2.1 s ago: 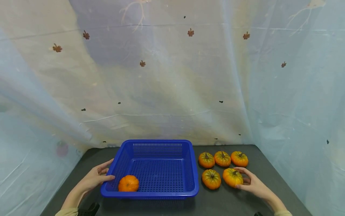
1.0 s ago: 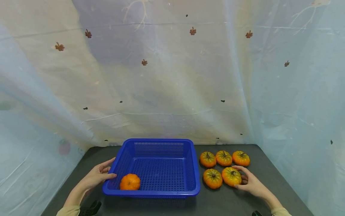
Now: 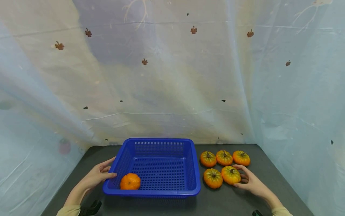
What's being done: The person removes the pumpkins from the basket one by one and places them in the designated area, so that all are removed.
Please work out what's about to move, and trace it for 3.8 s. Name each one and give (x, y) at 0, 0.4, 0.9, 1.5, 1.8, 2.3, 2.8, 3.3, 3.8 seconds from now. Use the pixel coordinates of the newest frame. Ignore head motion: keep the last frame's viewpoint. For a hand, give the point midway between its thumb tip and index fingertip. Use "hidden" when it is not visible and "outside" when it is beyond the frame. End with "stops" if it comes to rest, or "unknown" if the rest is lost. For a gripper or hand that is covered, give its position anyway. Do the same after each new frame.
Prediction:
right hand: (232, 175) (236, 170) (227, 158) (201, 152) (186, 148) (165, 149) (151, 155) (142, 162) (137, 170)

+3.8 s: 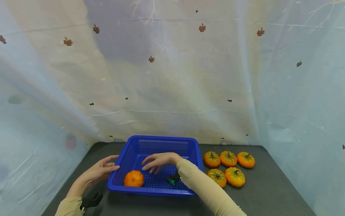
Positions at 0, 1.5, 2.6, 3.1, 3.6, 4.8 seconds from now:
small orange pumpkin: (134, 179) (135, 182) (135, 183) (136, 183) (142, 180) (166, 164)
right hand: (140, 168) (132, 176) (132, 181) (133, 181) (139, 179) (164, 164)

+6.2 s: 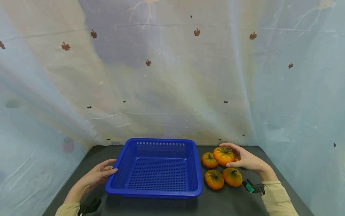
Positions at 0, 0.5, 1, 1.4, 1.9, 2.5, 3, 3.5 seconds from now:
small orange pumpkin: (224, 156) (244, 162) (250, 170) (252, 175) stops
right hand: (222, 156) (241, 162) (249, 169) (251, 174) (251, 176) (250, 178) (249, 176) (252, 176)

